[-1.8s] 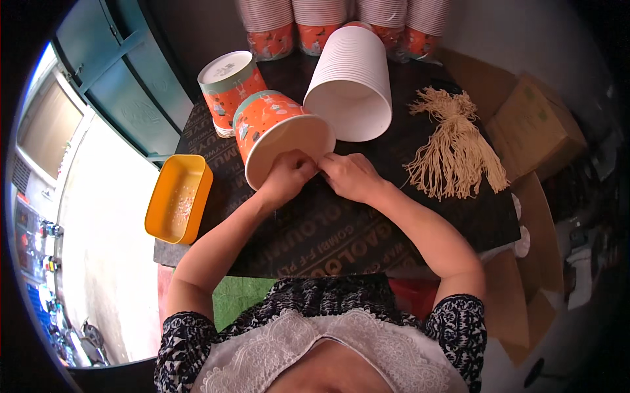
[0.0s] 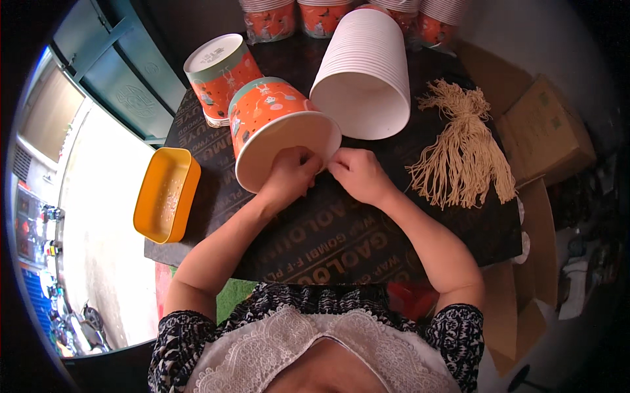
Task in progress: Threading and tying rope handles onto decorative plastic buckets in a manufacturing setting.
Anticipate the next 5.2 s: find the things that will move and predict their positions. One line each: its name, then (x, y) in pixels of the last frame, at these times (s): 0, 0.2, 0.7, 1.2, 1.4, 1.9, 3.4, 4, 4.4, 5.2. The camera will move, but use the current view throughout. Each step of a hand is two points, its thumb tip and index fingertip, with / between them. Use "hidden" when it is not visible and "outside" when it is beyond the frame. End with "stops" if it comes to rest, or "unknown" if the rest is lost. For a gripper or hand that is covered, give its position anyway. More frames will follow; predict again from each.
beige rope handle: hidden hidden (309, 186) (318, 214) stops
left hand: (320, 159)/(318, 169) (322, 168)/(319, 170) (323, 165)/(320, 163) (321, 165)/(320, 165) (320, 169)/(319, 168) (322, 171)/(319, 171) (314, 176)/(316, 167) stops
right hand: (330, 164)/(334, 165) (331, 161)/(331, 163) (305, 226)/(313, 222) (334, 159)/(331, 150) (337, 160)/(329, 150) (328, 168)/(331, 160) (328, 167)/(322, 156) (329, 166)/(318, 147) (330, 168)/(319, 152) (327, 175)/(319, 157)

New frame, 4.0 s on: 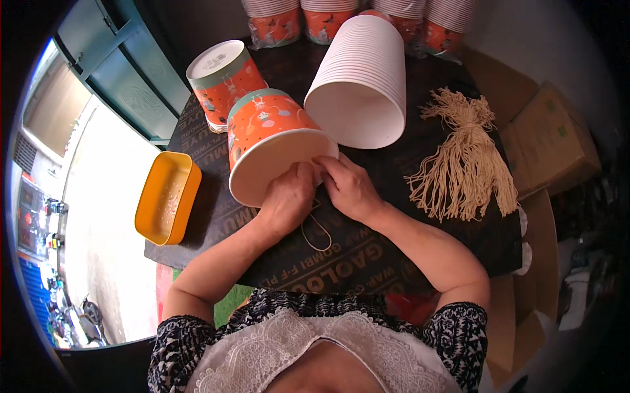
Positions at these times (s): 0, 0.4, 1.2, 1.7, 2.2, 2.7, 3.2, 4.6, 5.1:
beige rope handle: (315, 224) (315, 225) (315, 225) (314, 222) (313, 217) (315, 215) (315, 216) (316, 220) (333, 209)
left hand: (311, 180)/(306, 173) (315, 181)/(308, 173) (313, 182)/(308, 174) (306, 180)/(304, 176) (295, 171)/(292, 172) (302, 175)/(297, 175) (310, 178)/(309, 180) (312, 183)/(313, 182) (310, 179)/(309, 176)
right hand: (328, 175)/(317, 155) (328, 177)/(317, 161) (326, 183)/(318, 166) (325, 182)/(327, 177) (333, 193)/(333, 190) (327, 194)/(330, 191) (327, 190)/(328, 187) (320, 174)/(326, 158) (335, 173)/(337, 158)

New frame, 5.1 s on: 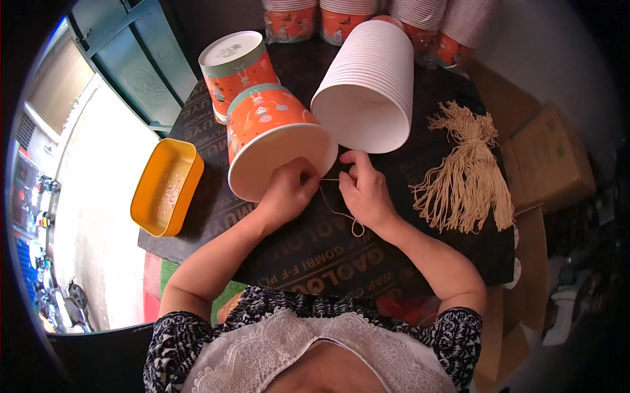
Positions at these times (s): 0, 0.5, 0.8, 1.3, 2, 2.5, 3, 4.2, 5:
beige rope handle: (337, 211) (332, 206) (331, 207) (329, 200) (334, 207) (335, 207) (334, 207) (334, 207) (330, 200)
right hand: (341, 176)/(345, 161) (333, 184)/(335, 179) (332, 184)/(336, 176) (330, 188)/(334, 179) (328, 182)/(329, 176) (330, 180)/(333, 178) (328, 181)/(331, 178) (330, 180)/(333, 173) (329, 187)/(328, 181)

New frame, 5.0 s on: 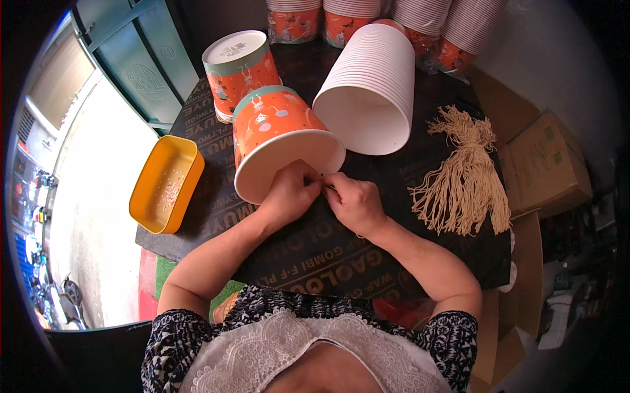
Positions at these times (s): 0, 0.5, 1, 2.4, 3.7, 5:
orange Halloween bucket: (285, 143) (285, 144) (285, 143) (280, 142) (267, 169) (192, 125)
beige rope handle: (330, 201) (355, 229) (342, 214) (334, 209) hidden (292, 193)
left hand: (318, 185)/(317, 183) (316, 186)/(315, 182) (315, 188)/(316, 185) (307, 189)/(303, 187) (258, 206)/(231, 197) (205, 182)/(224, 169)
right hand: (328, 188)/(328, 182) (328, 188)/(330, 183) (331, 182)/(328, 180) (334, 181)/(338, 181) (318, 164)/(315, 158) (356, 188)/(349, 182)

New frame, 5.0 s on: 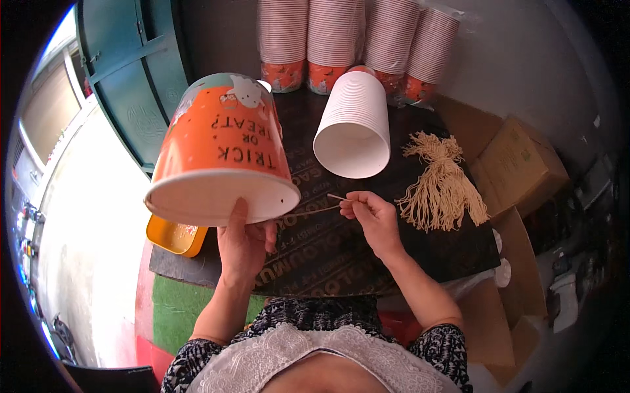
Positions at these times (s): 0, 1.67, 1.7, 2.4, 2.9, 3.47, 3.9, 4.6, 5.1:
orange Halloween bucket: (224, 152) (250, 188) (250, 189) (264, 182) (268, 183) (270, 184) (261, 187) (271, 179) (270, 179)
beige rope handle: (300, 213) (317, 247) (317, 247) (264, 243) (260, 236) (259, 235) (245, 218) (273, 212) (308, 223)
left hand: (236, 198)/(249, 190) (252, 236)/(275, 238) (252, 235)/(275, 238) (268, 227)/(288, 232) (270, 231)/(291, 237) (271, 233)/(293, 244) (271, 229)/(290, 232) (313, 239)/(308, 237) (300, 202)/(298, 198)
right hand: (353, 202)/(346, 199) (367, 210)/(353, 205) (368, 210)/(354, 205) (319, 247)/(316, 258) (312, 245)/(311, 253) (309, 244)/(309, 253) (305, 234)/(308, 244) (305, 201)/(307, 216) (303, 202)/(306, 211)

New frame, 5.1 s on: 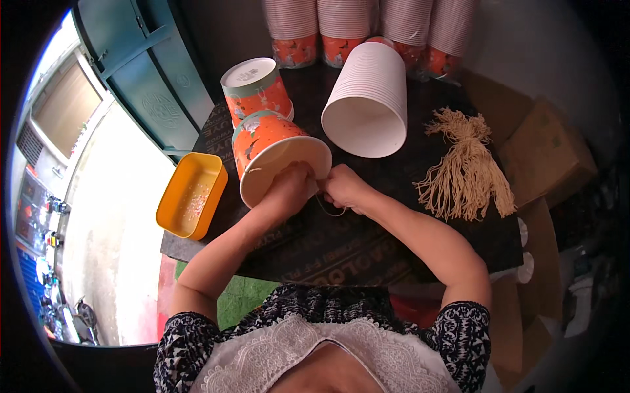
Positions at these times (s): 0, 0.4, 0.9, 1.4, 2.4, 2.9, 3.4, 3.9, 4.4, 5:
orange Halloween bucket: (280, 158) (287, 149) (290, 146) (295, 146) (298, 150) (294, 146) (295, 146) (293, 141) (295, 143) (301, 145)
beige rope handle: (320, 204) (332, 199) (338, 194) (306, 176) (314, 184) (315, 180) (314, 184) (310, 176) stops
left hand: (312, 183)/(310, 179) (320, 175)/(316, 176) (319, 174)/(312, 176) (322, 176)/(317, 176) (333, 178)/(328, 183) (325, 173)/(324, 179) (328, 182)/(326, 176) (325, 174)/(323, 175) (329, 177)/(328, 178) (333, 178)/(330, 179)
right hand: (315, 182)/(318, 192) (329, 180)/(328, 186) (336, 180)/(343, 186) (344, 181)/(335, 170) (342, 178)/(336, 168) (345, 185)/(346, 183) (340, 177)/(341, 179) (341, 176)/(340, 174) (342, 175)/(337, 164) (339, 179)/(341, 173)

